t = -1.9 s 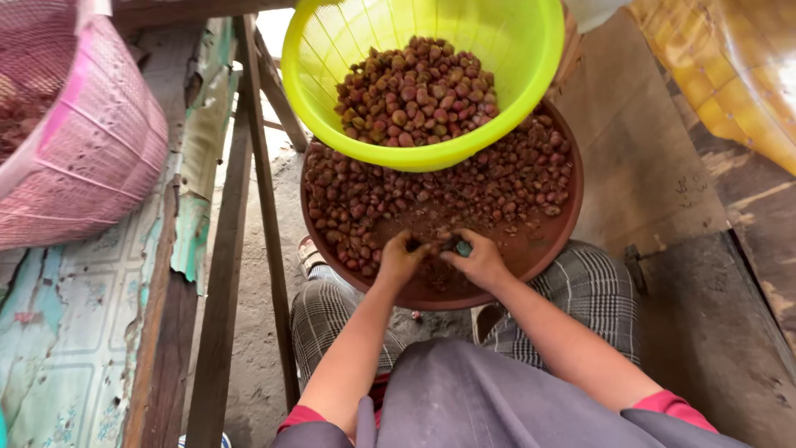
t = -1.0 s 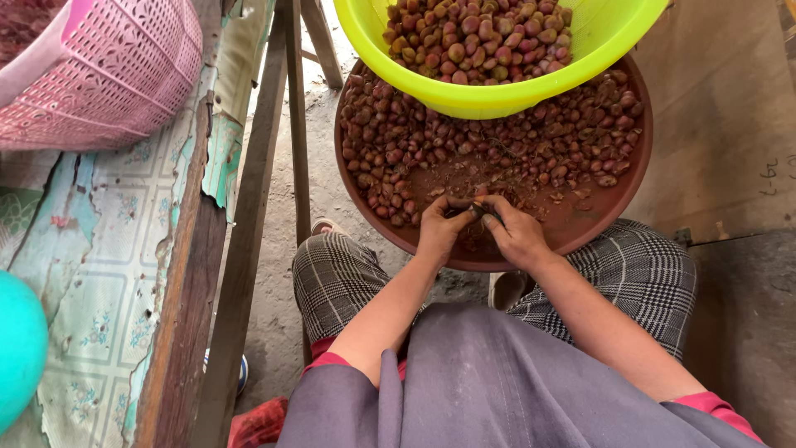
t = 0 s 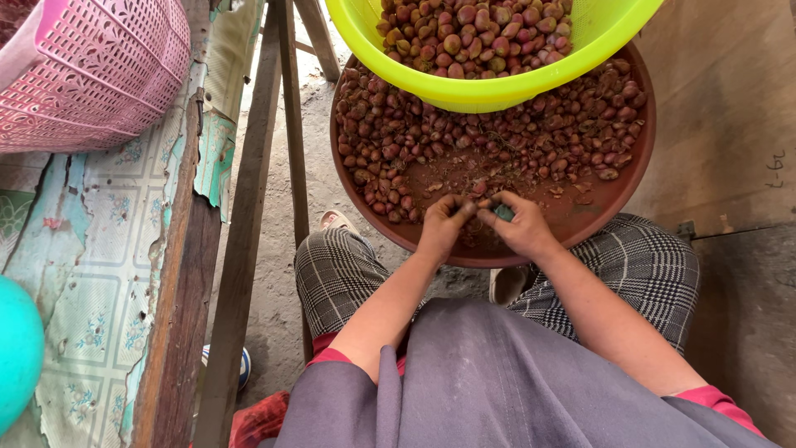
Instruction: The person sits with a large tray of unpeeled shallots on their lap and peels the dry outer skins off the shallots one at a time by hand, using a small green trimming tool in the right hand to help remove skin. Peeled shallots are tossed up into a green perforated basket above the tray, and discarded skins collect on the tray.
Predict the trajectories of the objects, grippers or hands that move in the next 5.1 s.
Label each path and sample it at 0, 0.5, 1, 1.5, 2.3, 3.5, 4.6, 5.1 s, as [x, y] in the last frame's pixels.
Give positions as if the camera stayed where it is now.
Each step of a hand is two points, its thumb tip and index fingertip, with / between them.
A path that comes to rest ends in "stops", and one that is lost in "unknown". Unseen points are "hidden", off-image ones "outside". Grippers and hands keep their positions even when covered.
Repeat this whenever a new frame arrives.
small green-handled trimming knife: [502, 212] [504, 210] [512, 200] [494, 211] [486, 209] [515, 207] [518, 205] [498, 209]
left hand: [470, 203]/[472, 204] [474, 205]/[479, 207] [402, 207]/[404, 192] [468, 206]/[469, 201] [468, 207]/[461, 202] [479, 214]/[482, 211] [430, 218]/[426, 207] [469, 221]/[466, 212]
right hand: [482, 214]/[483, 208] [483, 211]/[494, 211] [491, 201]/[495, 194] [472, 213]/[475, 200] [479, 211]/[480, 193] [491, 206]/[494, 202] [498, 209]/[499, 193] [478, 208]/[482, 200]

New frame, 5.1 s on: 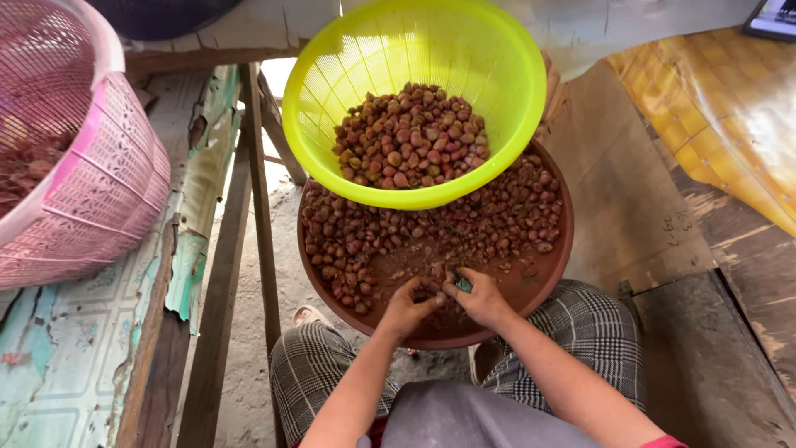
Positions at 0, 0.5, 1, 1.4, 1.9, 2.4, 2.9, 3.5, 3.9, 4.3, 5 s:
small green-handled trimming knife: [463, 284] [463, 274] [469, 287] [462, 283] [477, 280] [478, 276] [477, 277] [481, 272] [480, 275] [475, 275] [475, 271]
small red shallot: [442, 292] [436, 280] [440, 269] [444, 276] [454, 288] [447, 285] [448, 289] [444, 287] hidden hidden hidden
left hand: [439, 298]/[435, 290] [433, 284]/[430, 276] [436, 275]/[433, 266] [440, 281]/[439, 274] [457, 295]/[452, 280] [450, 289]/[448, 278] [452, 293]/[444, 282] [452, 289]/[442, 283] unknown
right hand: [445, 285]/[448, 277] [446, 276]/[449, 263] [461, 272]/[450, 260] [457, 280]/[450, 271] [456, 282]/[458, 281] [460, 282]/[462, 249] [456, 285]/[460, 252] [460, 277]/[458, 259] [461, 278]/[456, 264] [457, 280]/[454, 267] [453, 273]/[453, 268]

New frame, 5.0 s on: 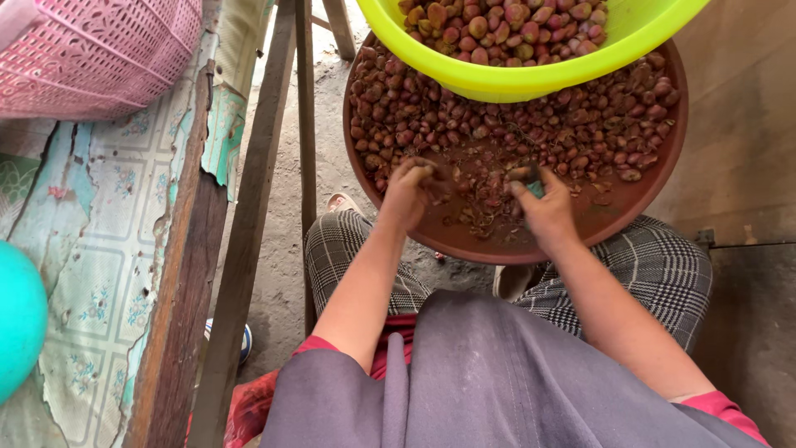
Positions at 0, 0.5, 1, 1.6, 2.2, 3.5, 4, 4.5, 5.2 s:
small green-handled trimming knife: [535, 188] [527, 194] [517, 212] [509, 201] [515, 219] [530, 192] [519, 213] [537, 192] [540, 196]
small red shallot: [429, 173] [472, 183] [487, 192] [491, 196] [493, 197] [487, 201] [490, 195] hidden hidden
left hand: [437, 173]/[440, 168] [473, 189]/[467, 179] [485, 196]/[485, 189] [490, 200]/[482, 196] [488, 200]/[485, 189] [482, 205]/[483, 199] [483, 196]/[484, 185] [480, 194]/[470, 159] [483, 37]/outside
right hand: [510, 186]/[511, 180] [502, 197]/[506, 182] [508, 193]/[505, 176] [503, 201]/[502, 189] [513, 200]/[504, 186] [507, 193]/[509, 180] [514, 196]/[501, 186] [512, 196]/[514, 181] [534, 177]/[525, 162]

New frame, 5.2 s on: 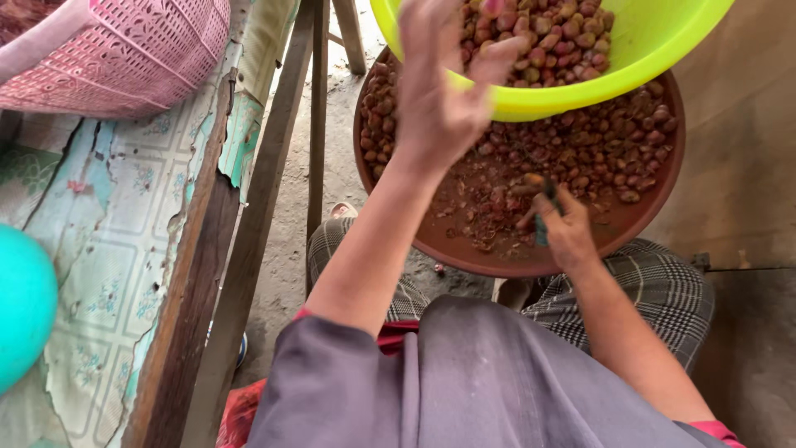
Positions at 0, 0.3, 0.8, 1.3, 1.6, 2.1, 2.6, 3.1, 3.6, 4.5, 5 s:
small green-handled trimming knife: [545, 214] [545, 206] [497, 219] [511, 221] [516, 216] [506, 222] [521, 228] [515, 224] [533, 226] [516, 229] [527, 220]
small red shallot: hidden hidden [449, 210] [482, 218] [484, 215] [484, 215] hidden hidden hidden hidden hidden
left hand: [499, 60]/[461, 2] [421, 205]/[423, 204] [452, 209]/[446, 200] [473, 217]/[476, 214] [475, 218]/[476, 208] [480, 218]/[473, 212] [454, 212]/[463, 205] [482, 235]/[478, 222] [461, 222]/[456, 207] [484, 224]/[487, 225] [490, 230]/[487, 225]
right hand: [539, 195]/[530, 180] [535, 196]/[527, 185] [484, 223]/[486, 198] [488, 221]/[492, 220] [496, 214]/[499, 210] [495, 221]/[491, 210] [518, 206]/[511, 198] [498, 231]/[500, 221] [524, 237]/[529, 216] [496, 230]/[498, 221] [501, 224]/[506, 193]

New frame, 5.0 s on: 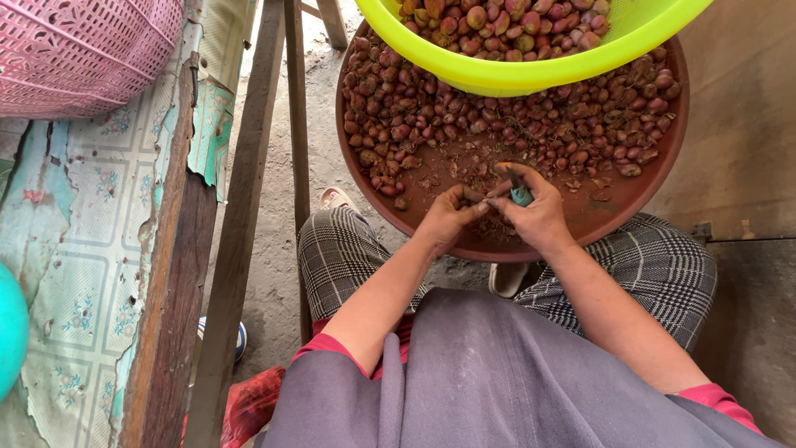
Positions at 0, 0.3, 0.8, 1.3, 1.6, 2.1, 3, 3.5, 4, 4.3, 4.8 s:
small green-handled trimming knife: [520, 194] [533, 188] [520, 196] [508, 197] [510, 196] [523, 195] outside [493, 182] [438, 164] [433, 171] [455, 170]
small red shallot: [488, 203] [494, 200] [492, 195] [487, 192] [498, 201] [501, 188] hidden hidden hidden hidden hidden
handful of dry shallot skins: hidden hidden hidden hidden hidden hidden [527, 203] [527, 203] [499, 200] [474, 202] [527, 192]
left hand: [482, 206]/[480, 201] [489, 204]/[486, 198] [485, 200]/[481, 197] [483, 195]/[477, 193] [496, 204]/[489, 199] [496, 187]/[494, 188] [481, 150]/[483, 147] [438, 145]/[508, 151] [406, 138]/[443, 135] [430, 147]/[437, 146] [456, 136]/[464, 141]
right hand: [494, 200]/[498, 167] [506, 187]/[513, 171] [498, 196]/[500, 188] [499, 202]/[495, 184] [506, 194]/[500, 180] [502, 195]/[508, 187] [638, 6]/outside [550, 166]/[569, 138] [484, 181]/[498, 151] [465, 204]/[470, 179] [520, 200]/[526, 192]

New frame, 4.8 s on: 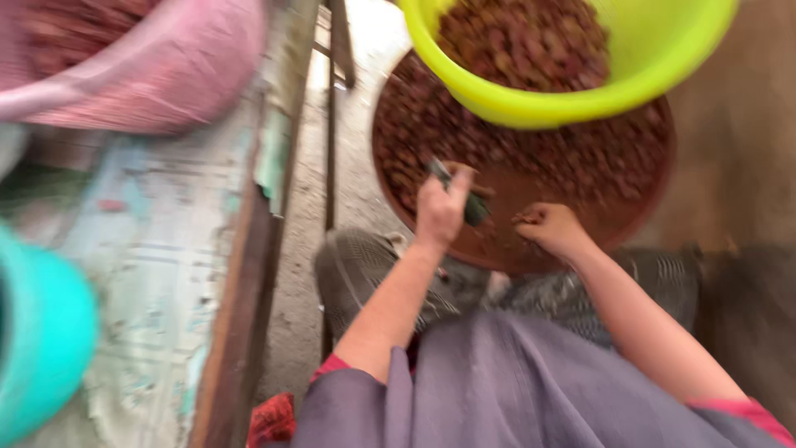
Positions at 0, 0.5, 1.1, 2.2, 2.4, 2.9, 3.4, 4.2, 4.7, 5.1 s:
small green-handled trimming knife: [463, 199] outside [392, 153] [411, 196] [411, 191] [401, 179] [430, 211] [548, 212] [531, 217] [535, 221]
handful of dry shallot skins: [525, 220] outside hidden hidden hidden hidden hidden hidden hidden hidden
left hand: [464, 168]/[470, 173] outside [410, 139]/[416, 134] [407, 176]/[415, 177] [400, 172]/[413, 166] [407, 169]/[405, 152] [430, 188]/[437, 173] [488, 214]/[498, 200] [503, 217]/[499, 214] [504, 218]/[500, 216]
right hand: [516, 228]/[521, 222] outside [531, 173]/[531, 162] [455, 236]/[439, 216] [442, 195]/[431, 172] [410, 154]/[404, 128] [487, 200]/[473, 177] [532, 213]/[533, 208] [514, 221]/[519, 209] [517, 227]/[521, 210]

